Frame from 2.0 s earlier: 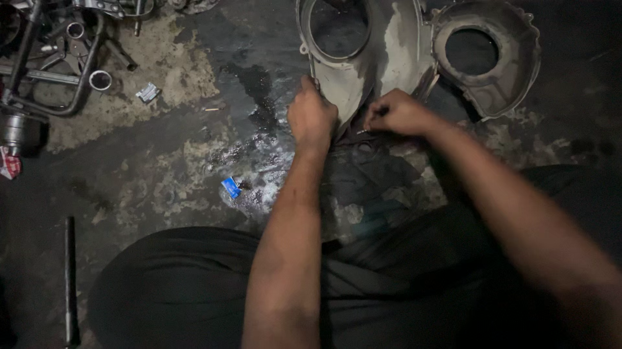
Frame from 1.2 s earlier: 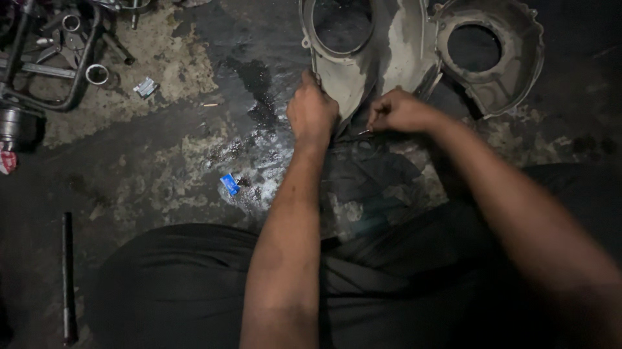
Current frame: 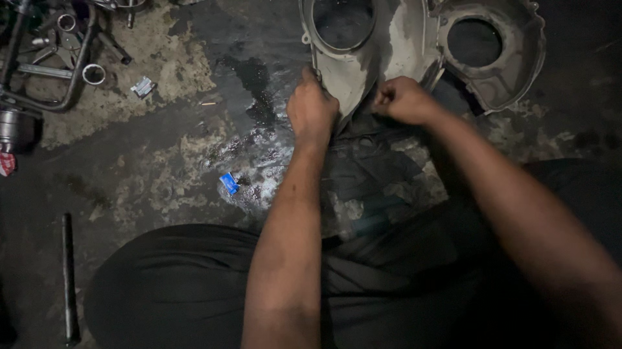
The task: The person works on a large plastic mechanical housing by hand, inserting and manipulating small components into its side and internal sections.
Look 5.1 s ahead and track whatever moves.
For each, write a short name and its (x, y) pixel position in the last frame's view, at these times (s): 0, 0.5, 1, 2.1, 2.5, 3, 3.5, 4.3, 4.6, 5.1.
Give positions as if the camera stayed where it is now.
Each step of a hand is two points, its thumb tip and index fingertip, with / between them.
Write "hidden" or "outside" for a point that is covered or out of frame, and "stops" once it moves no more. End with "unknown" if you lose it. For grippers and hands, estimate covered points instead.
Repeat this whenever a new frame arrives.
large grey plastic housing: (370, 54) (373, 54) (359, 47) outside (347, 41) (355, 43) stops
small thin stick: hidden hidden (427, 32) outside (393, 53) (417, 51) (410, 87) (378, 101) (386, 104) (426, 53)
dark cloth rag: (373, 171) (373, 171) (373, 171) (373, 171) (373, 171) (383, 166) (366, 143) (368, 126) (383, 134) (392, 146)
left hand: (321, 94)/(309, 72) (322, 93)/(314, 74) (317, 86)/(309, 87) (294, 49)/(273, 11) (300, 67)/(277, 40) (393, 173)/(403, 158) (348, 121)/(346, 99) (370, 99)/(367, 79) (382, 113)/(377, 90) (390, 132)/(390, 104)
right hand: (377, 111)/(382, 108) (377, 116)/(378, 110) (434, 38)/(433, 29) (523, 2)/(525, 4) (407, 65)/(404, 50) (427, 61)/(429, 53) (413, 91)/(413, 85) (393, 109)/(393, 103) (391, 107)/(388, 103) (434, 53)/(435, 56)

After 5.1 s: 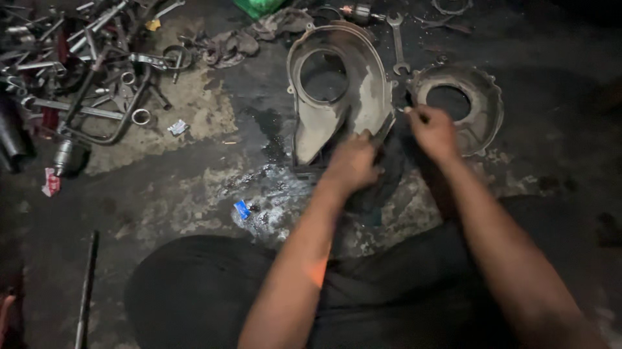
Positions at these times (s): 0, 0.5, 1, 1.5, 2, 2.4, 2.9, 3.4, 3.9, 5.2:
large grey plastic housing: (341, 97) (341, 97) (343, 94) (355, 70) (367, 38) (346, 53) (342, 69) (359, 67) stops
small thin stick: (404, 110) (380, 125) (378, 127) (379, 122) (390, 108) (402, 99) (351, 206) (387, 111) (369, 133) (368, 133)
dark cloth rag: (377, 179) (374, 179) (374, 179) (374, 179) (374, 179) (374, 179) (375, 215) (371, 226) stops
left hand: (376, 168)/(375, 146) (299, 118)/(252, 94) (305, 142)/(292, 138) (312, 120)/(296, 111) (305, 103)/(294, 75) (298, 120)/(286, 98) (300, 119)/(287, 107) (313, 117)/(297, 88) stops
right hand: (409, 109)/(412, 112) (385, 128)/(389, 125) (383, 130)/(387, 128) (383, 125)/(387, 122) (394, 114)/(396, 117) (404, 107)/(405, 107) (359, 200)/(356, 208) (396, 122)/(392, 107) (375, 137)/(379, 130) (374, 125)/(380, 118)

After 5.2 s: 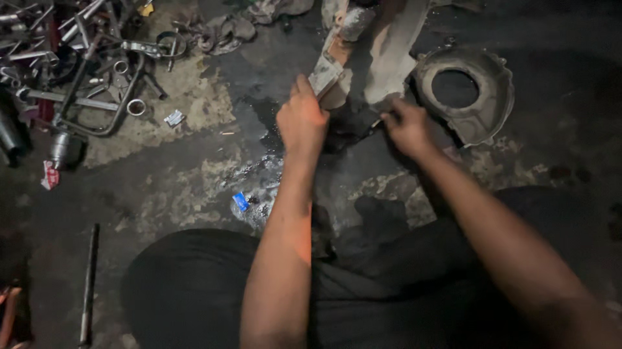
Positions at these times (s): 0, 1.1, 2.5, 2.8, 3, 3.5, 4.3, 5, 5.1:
large grey plastic housing: (367, 58) (319, 39) (360, 67) (351, 43) (363, 48) (345, 75) (340, 115) (328, 107) (336, 94)
small thin stick: (377, 123) (417, 68) hidden hidden hidden hidden hidden hidden hidden
left hand: (317, 108)/(300, 79) (286, 98)/(268, 86) (324, 126)/(321, 118) (311, 118)/(293, 100) (319, 117)/(301, 102) (328, 128)/(315, 138) (397, 98)/(371, 65) (339, 83)/(342, 65) (337, 68)/(335, 47)
right hand: (384, 115)/(389, 107) (421, 83)/(429, 58) (424, 80)/(426, 70) (443, 73)/(427, 82) (427, 78)/(421, 83) (395, 99)/(421, 87) (389, 114)/(410, 83) (475, 49)/(493, 30) (481, 45)/(491, 36)

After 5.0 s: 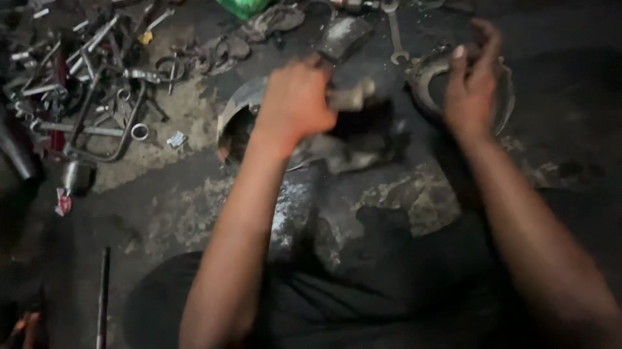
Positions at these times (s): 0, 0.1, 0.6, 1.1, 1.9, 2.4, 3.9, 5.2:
large grey plastic housing: (316, 124) (322, 112) (328, 127) (332, 118) (322, 119) (326, 119) (326, 121) (328, 113)
left hand: (325, 101)/(327, 83) (322, 87)/(318, 67) (377, 111)/(357, 66) (378, 91)/(347, 59) (370, 79)/(344, 60) (372, 81)/(345, 60) (365, 85)/(342, 64) (308, 61)/(300, 49)
right hand: (460, 57)/(476, 37) (466, 52)/(476, 42) (390, 118)/(394, 106) (401, 116)/(406, 108) (396, 122)/(401, 118) (405, 114)/(409, 113) (403, 107)/(405, 105) (392, 117)/(397, 108)

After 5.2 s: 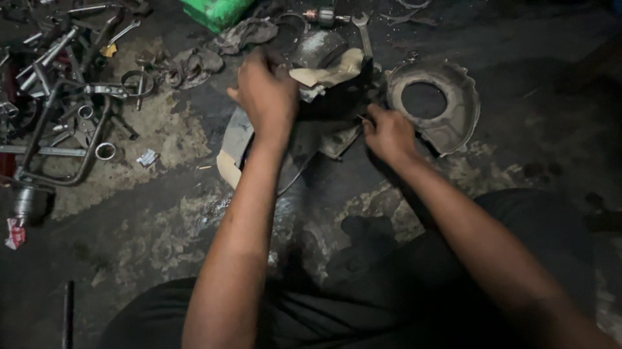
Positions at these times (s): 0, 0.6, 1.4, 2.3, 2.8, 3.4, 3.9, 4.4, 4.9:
small thin stick: (363, 118) (362, 118) (362, 118) (364, 115) (364, 88) (366, 108) (367, 107) (364, 115) (371, 110)
left hand: (279, 69)/(271, 56) (273, 69)/(222, 36) (276, 64)/(249, 29) (264, 65)/(238, 34) (266, 78)/(255, 67) (264, 60)/(256, 55) (267, 53)/(262, 50) (296, 60)/(288, 58) (299, 59)/(290, 56)
right hand: (366, 123)/(370, 113) (370, 116)/(376, 111) (367, 123)/(374, 114) (370, 121)/(375, 117) (372, 96)/(375, 90) (373, 114)/(377, 113) (373, 113)/(376, 106) (373, 113)/(376, 111) (379, 112)/(382, 110)

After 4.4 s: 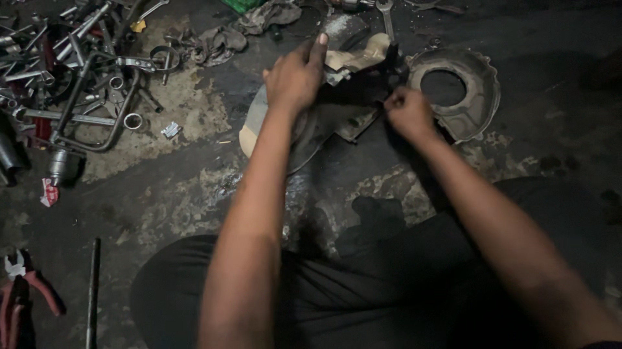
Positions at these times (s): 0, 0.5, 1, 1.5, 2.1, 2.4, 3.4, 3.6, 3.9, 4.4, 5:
large grey plastic housing: (321, 102) (322, 100) (322, 102) (318, 103) (318, 103) (317, 106) (313, 113) (312, 111) (310, 110) (312, 100) (313, 106)
left hand: (323, 40)/(313, 40) (326, 40)/(316, 38) (327, 40)/(316, 38) (324, 39)/(316, 42) (325, 44)/(316, 44) (323, 43)/(314, 44) (321, 54)/(317, 42) (326, 57)/(321, 44) (323, 52)/(317, 44) stops
right hand: (391, 101)/(395, 99) (398, 100)/(400, 98) (404, 97)/(402, 96) (405, 98)/(402, 97) (398, 99)/(399, 91) (394, 100)/(398, 91) (388, 104)/(390, 90) (383, 109)/(386, 98) (385, 103)/(388, 92) (385, 99)/(390, 89) (376, 103)/(382, 97)

